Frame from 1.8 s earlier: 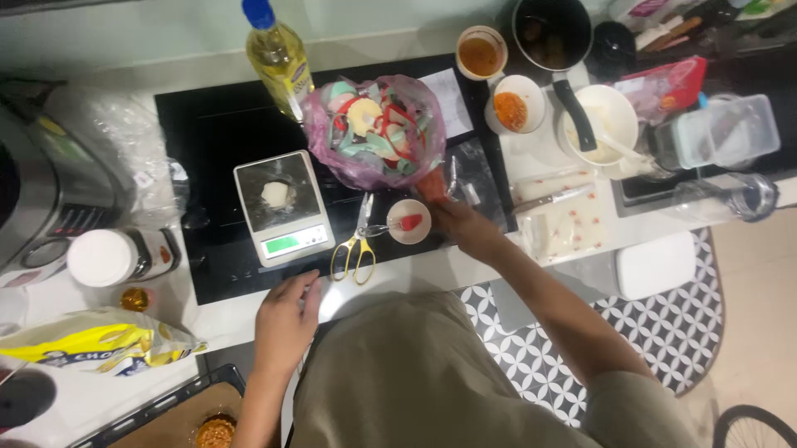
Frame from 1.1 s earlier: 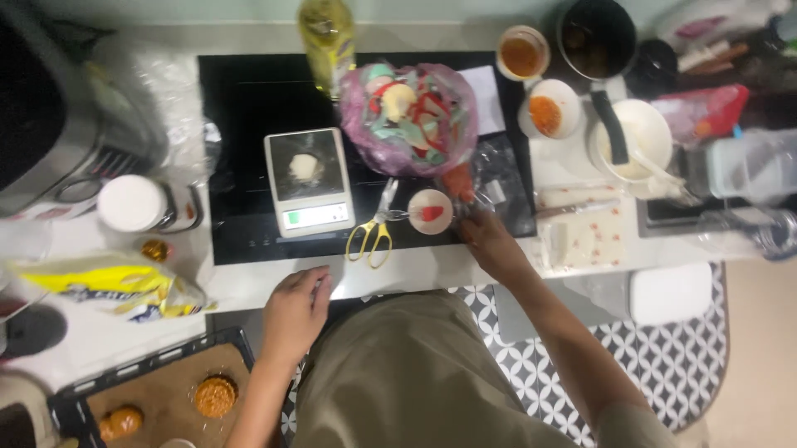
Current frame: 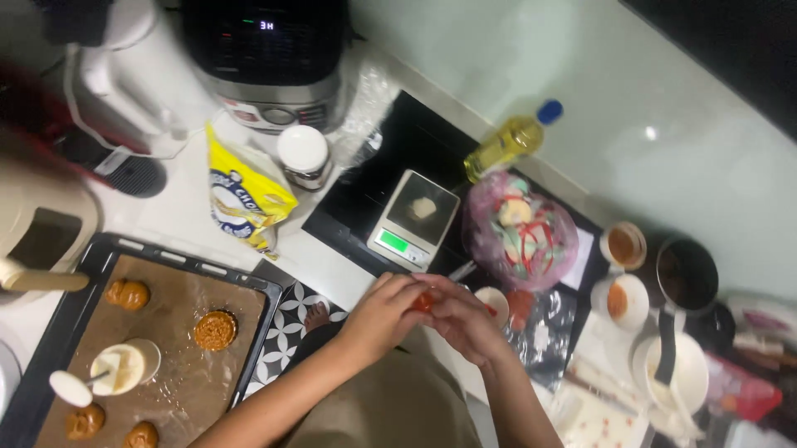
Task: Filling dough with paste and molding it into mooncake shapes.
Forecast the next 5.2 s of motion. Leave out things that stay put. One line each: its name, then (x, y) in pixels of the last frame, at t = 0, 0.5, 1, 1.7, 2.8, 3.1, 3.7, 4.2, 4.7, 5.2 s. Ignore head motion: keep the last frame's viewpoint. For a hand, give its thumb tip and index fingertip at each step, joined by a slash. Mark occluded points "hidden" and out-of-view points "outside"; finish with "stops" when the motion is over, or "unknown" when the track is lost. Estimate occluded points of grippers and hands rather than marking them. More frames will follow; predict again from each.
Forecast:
orange salted egg yolk: (423, 302) (347, 298) (207, 401) outside stops
white paste ball: (422, 208) (444, 206) (411, 268) (310, 340) (381, 317) (360, 325) (380, 312) (377, 319) (371, 339) (362, 320)
left hand: (426, 319)/(427, 288) (367, 299)/(356, 286) (225, 393)/(194, 394) (326, 342)/(311, 319) (383, 348)/(366, 324) (356, 347)/(345, 338) (365, 351)/(362, 327) (364, 352)/(348, 340) (366, 362)/(345, 353) (373, 338)/(355, 317)
right hand: (436, 306)/(420, 275) (444, 216)/(439, 211) (410, 265)/(396, 261) (326, 351)/(278, 319) (385, 307)/(364, 291) (370, 312)/(353, 302) (394, 300)/(368, 292) (380, 317)/(356, 302) (376, 321)/(361, 317) (390, 309)/(376, 296)

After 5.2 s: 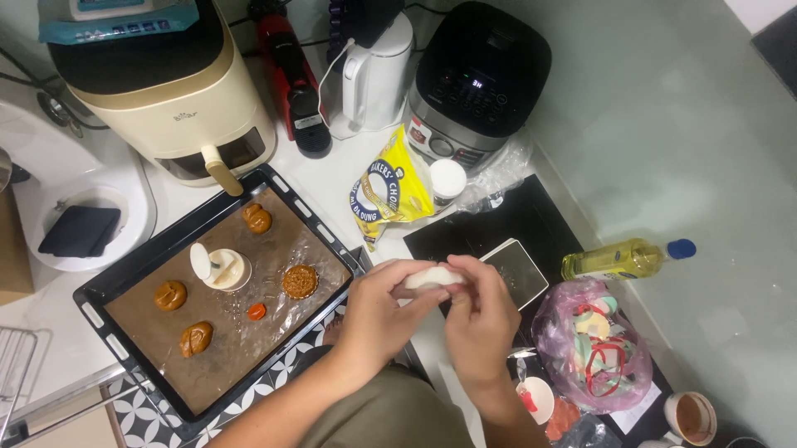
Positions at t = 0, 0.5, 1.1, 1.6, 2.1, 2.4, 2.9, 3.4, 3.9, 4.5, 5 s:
white paste ball: (433, 277) (432, 291) (429, 276) (439, 279) (464, 276) (467, 293) (480, 295) (469, 293) (466, 289) (465, 291) (443, 290)
left hand: (438, 291)/(434, 267) (424, 294)/(432, 280) (428, 287)/(426, 267) (427, 287)/(439, 252) (458, 284)/(464, 258) (461, 282)/(471, 273) (477, 280)/(485, 270) (466, 279)/(477, 254) (445, 281)/(460, 272) (448, 284)/(467, 263) (421, 282)/(427, 273)
right hand: (459, 280)/(457, 260) (464, 288)/(447, 268) (438, 281)/(442, 261) (444, 287)/(444, 261) (475, 284)/(481, 265) (471, 295)/(476, 275) (483, 298)/(494, 272) (461, 290)/(472, 260) (463, 291)/(466, 271) (446, 292)/(448, 279) (435, 290)/(432, 271)

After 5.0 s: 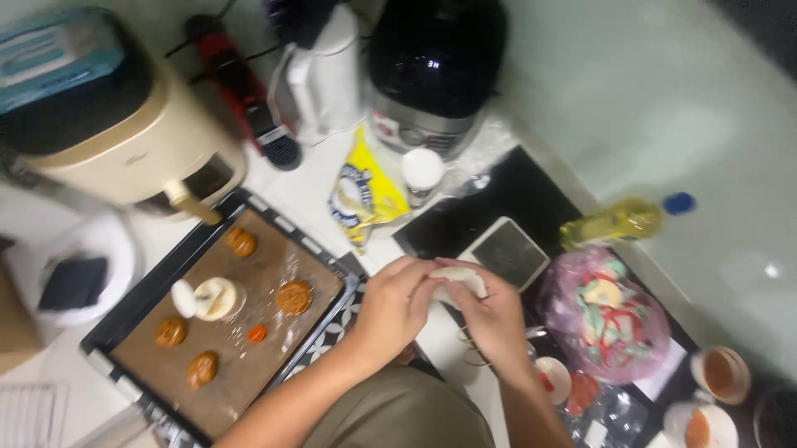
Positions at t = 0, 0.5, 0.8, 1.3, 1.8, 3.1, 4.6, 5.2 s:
orange salted egg yolk: (257, 333) (257, 333) (250, 328) (421, 297) (502, 312) (512, 358) (519, 344) (516, 347)
white paste ball: (457, 281) (470, 295) (452, 294) (436, 295) (458, 303) (451, 337) stops
left hand: (432, 278)/(436, 267) (246, 347)/(242, 336) (263, 341)/(259, 324) (430, 324)/(421, 292) (453, 332)/(440, 274) (474, 387)/(495, 274) (490, 344)/(492, 323) (489, 353)/(494, 331)
right hand: (449, 282)/(443, 263) (461, 291)/(452, 283) (442, 298)/(433, 281) (451, 289)/(426, 267) (462, 313)/(450, 282) (447, 342)/(439, 324) (452, 338)/(447, 304) (455, 338)/(463, 287)

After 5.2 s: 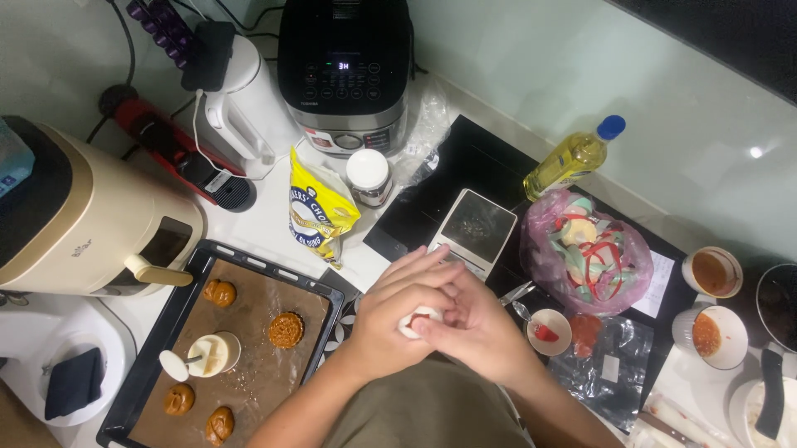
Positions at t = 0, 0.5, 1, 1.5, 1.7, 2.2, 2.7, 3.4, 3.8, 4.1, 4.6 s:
orange salted egg yolk: (418, 320) hidden hidden hidden (411, 319) (429, 319) (447, 318) hidden hidden hidden hidden
white paste ball: (420, 321) (424, 326) (425, 324) (426, 326) (410, 319) (422, 325) (443, 318) (450, 320) (446, 302) (443, 288) (454, 290)
left hand: (457, 328)/(451, 305) (453, 340)/(450, 322) (448, 347)/(446, 315) (457, 349)/(457, 292) (454, 328)/(449, 305) (446, 321)/(435, 254) (451, 342)/(446, 293) (455, 335)/(452, 315) (465, 329)/(464, 299) (445, 318)/(437, 268) (444, 319)/(411, 263)
right hand: (421, 323)/(417, 271) (427, 333)/(424, 286) (422, 339)/(427, 281) (431, 327)/(436, 272) (433, 327)/(414, 282) (432, 308)/(412, 283) (476, 282)/(424, 289) (478, 272)/(438, 306) (483, 254)/(455, 298) (476, 252)/(425, 266) (461, 242)/(455, 282)

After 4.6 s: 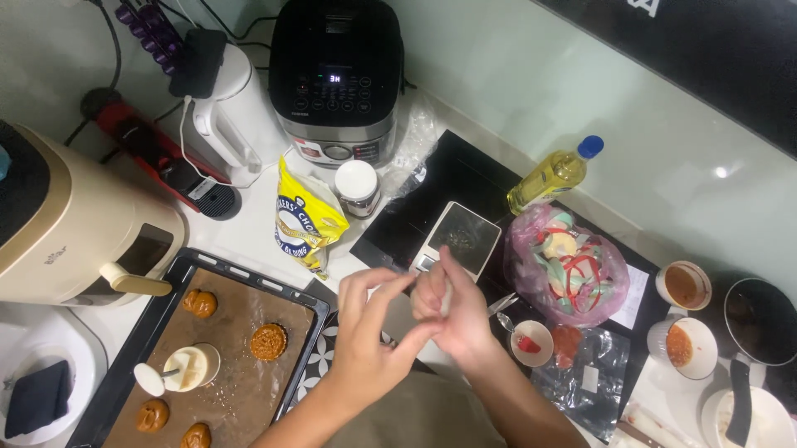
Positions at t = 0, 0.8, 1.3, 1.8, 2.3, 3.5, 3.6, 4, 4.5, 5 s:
white paste ball: (445, 299) (435, 299) (349, 306) (286, 311) (237, 315) (72, 383) stops
brown dough piece: (196, 437) (196, 437) (196, 437) (196, 437) (187, 430) (154, 437) (154, 444) (170, 424) (185, 388) (180, 371)
left hand: (435, 328)/(404, 272) (463, 346)/(430, 262) (475, 308)/(430, 233) (378, 332)/(310, 288) (197, 427)/(176, 426) outside outside (188, 424)/(169, 417) (179, 402)/(176, 393) (168, 379)/(142, 365)
right hand: (452, 252)/(445, 291) (451, 251)/(415, 259) (490, 321)/(436, 236) (371, 243)/(294, 276) (248, 316)/(238, 311) (183, 421)/(141, 411) (186, 432)/(140, 413) (179, 421)/(143, 410) (192, 382)/(183, 367) (197, 372)/(163, 346)

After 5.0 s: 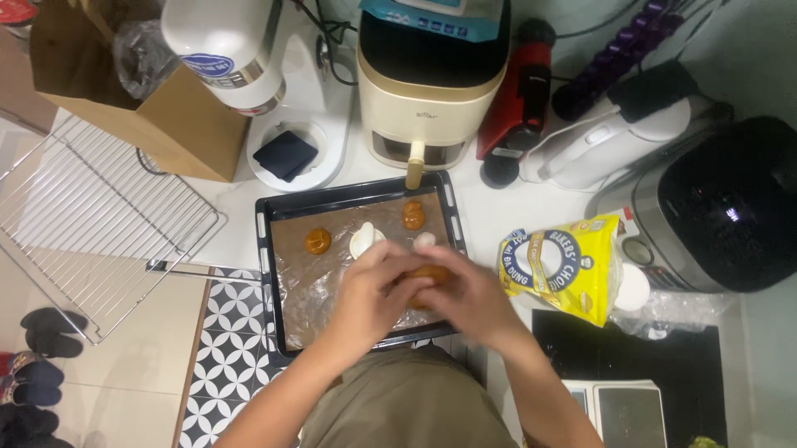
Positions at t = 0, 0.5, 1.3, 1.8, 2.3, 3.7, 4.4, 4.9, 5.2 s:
white paste ball: (425, 241) hidden hidden (455, 252) (480, 289) hidden (485, 377) (471, 354) (476, 350)
brown dough piece: (426, 283) (471, 253) (507, 264) (494, 265) (475, 268) (485, 364) (465, 342) (452, 330) (447, 330)
left hand: (421, 281)/(424, 257) (476, 265)/(479, 241) (424, 258)/(442, 238) (462, 273)/(456, 236) (479, 317)/(474, 270) (491, 376)/(510, 360) (471, 374)/(513, 317) (494, 383)/(503, 326) (498, 366)/(497, 299)
right hand: (423, 291)/(426, 251) (480, 268)/(480, 247) (522, 262)/(522, 257) (513, 262)/(504, 249) (490, 297)/(482, 253) (496, 393)/(517, 348) (487, 408)/(479, 277) (468, 375)/(455, 310) (472, 371)/(454, 299)

